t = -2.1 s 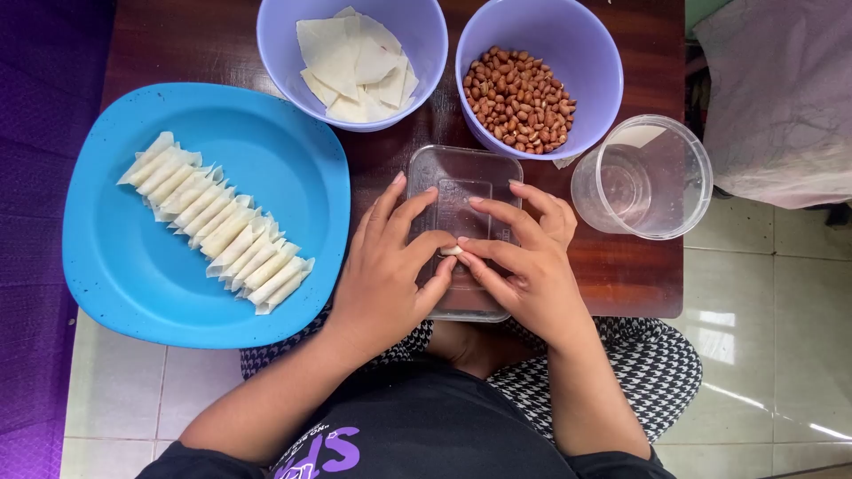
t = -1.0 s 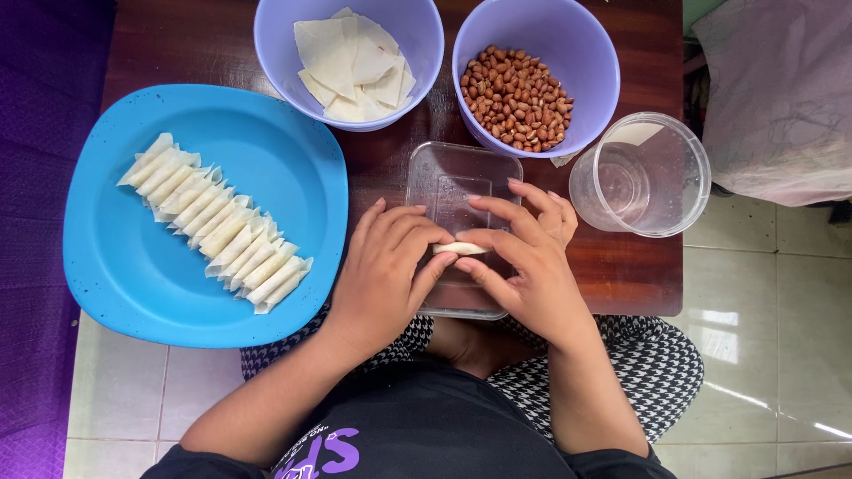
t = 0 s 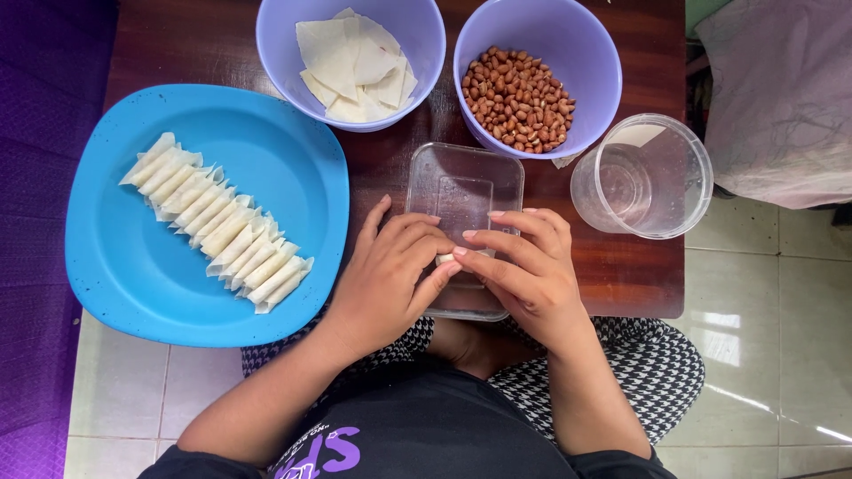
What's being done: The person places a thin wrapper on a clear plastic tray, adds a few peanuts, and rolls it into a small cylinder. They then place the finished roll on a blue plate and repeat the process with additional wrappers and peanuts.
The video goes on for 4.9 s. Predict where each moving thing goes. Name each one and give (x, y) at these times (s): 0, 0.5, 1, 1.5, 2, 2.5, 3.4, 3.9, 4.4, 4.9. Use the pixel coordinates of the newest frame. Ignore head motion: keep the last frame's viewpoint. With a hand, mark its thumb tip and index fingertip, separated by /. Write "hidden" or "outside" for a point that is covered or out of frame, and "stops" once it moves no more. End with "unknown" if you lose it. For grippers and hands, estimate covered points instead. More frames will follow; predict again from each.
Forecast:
rolled white wrapper: (447, 259) (463, 272) (415, 330) (243, 281) (201, 223) (213, 224) (210, 224) hidden hidden hidden
left hand: (461, 267)/(454, 257) (461, 279)/(461, 270) (410, 341)/(405, 334) (234, 293)/(232, 281) (200, 234)/(197, 222) (206, 234)/(211, 228) (206, 230)/(201, 228) (261, 146)/(250, 137) (318, 73)/(330, 87) (332, 68)/(333, 88)
right hand: (466, 264)/(458, 259) (473, 274)/(467, 267) (428, 337)/(424, 324) (255, 276)/(247, 272) (204, 213)/(205, 217) (216, 221)/(225, 222) (220, 221)/(207, 225) (354, 92)/(333, 80) (372, 104)/(395, 107) (379, 89)/(390, 90)

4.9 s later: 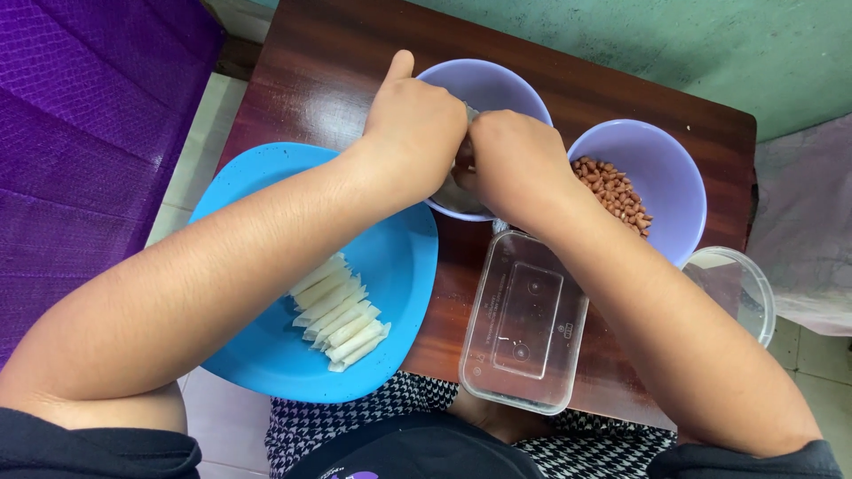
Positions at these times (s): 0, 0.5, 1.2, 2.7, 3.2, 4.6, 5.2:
thin white triangular wrapper: (471, 116) (469, 113) (572, 332) (529, 328) (535, 324) stops
left hand: (431, 141)/(428, 159) (419, 134)/(429, 152) (556, 341)/(566, 334) (525, 356)/(524, 288) (559, 403)/(576, 331) (553, 177)/(575, 195) (547, 184)/(571, 204)
right hand: (472, 169)/(483, 173) (475, 160)/(474, 165) (573, 336)/(570, 330) (536, 350)/(519, 328) (587, 371)/(583, 339) (692, 225)/(658, 194) (654, 219)/(634, 194)

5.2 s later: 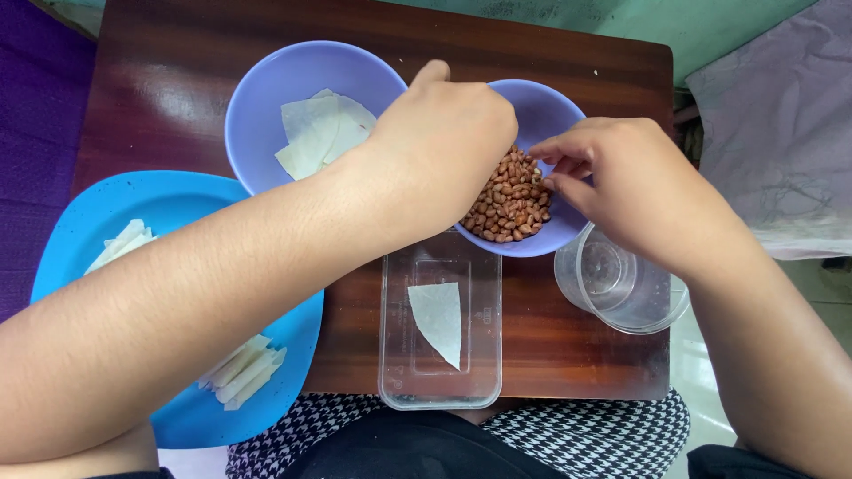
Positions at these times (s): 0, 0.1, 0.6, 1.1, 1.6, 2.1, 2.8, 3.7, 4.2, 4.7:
left hand: (436, 163)/(462, 181) (442, 161)/(468, 183) (457, 161)/(472, 180) (457, 166)/(454, 178) (457, 156)/(462, 180) (487, 353)/(495, 330) (431, 314)/(438, 297) (430, 332)/(437, 319) (422, 337)/(440, 321) (427, 333)/(438, 320)
right hand: (552, 182)/(530, 157) (548, 187)/(519, 161) (548, 184)/(528, 206) (527, 189)/(513, 188) (527, 190)/(514, 195) (499, 319)/(493, 307) (446, 351)/(448, 337) (439, 356)/(437, 344) (439, 350)/(434, 341) (442, 348)/(437, 336)

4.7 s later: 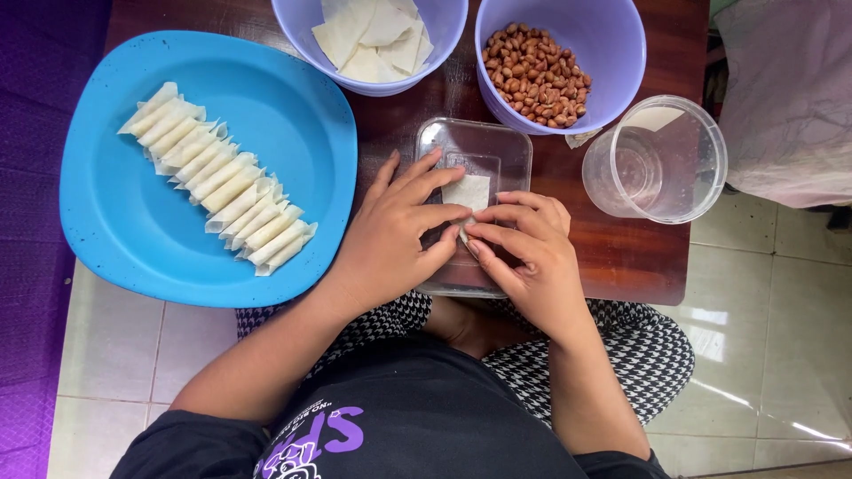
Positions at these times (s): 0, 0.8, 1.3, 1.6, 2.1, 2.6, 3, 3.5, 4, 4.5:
left hand: (455, 231)/(467, 218) (452, 230)/(468, 219) (461, 235)/(471, 226) (461, 237)/(464, 231) (460, 236)/(463, 232) (461, 242)/(457, 246) (474, 251)/(467, 252) (473, 244)/(462, 241) (466, 250)/(474, 225) (465, 244)/(462, 241)

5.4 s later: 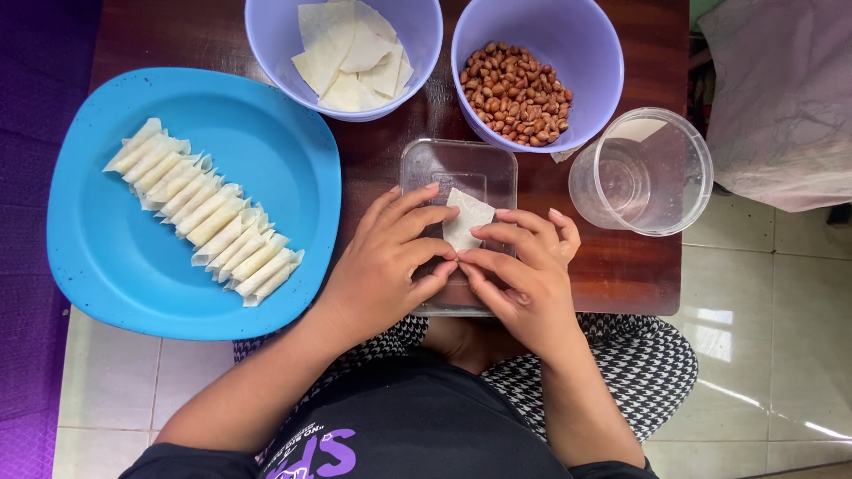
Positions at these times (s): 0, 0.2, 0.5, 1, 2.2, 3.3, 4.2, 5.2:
left hand: (453, 261)/(446, 259) (455, 261)/(447, 259) (454, 263)/(446, 258) (451, 269)/(458, 239) (454, 268)/(450, 263) (450, 265)/(449, 257) (450, 261)/(448, 255) (451, 262)/(444, 250)

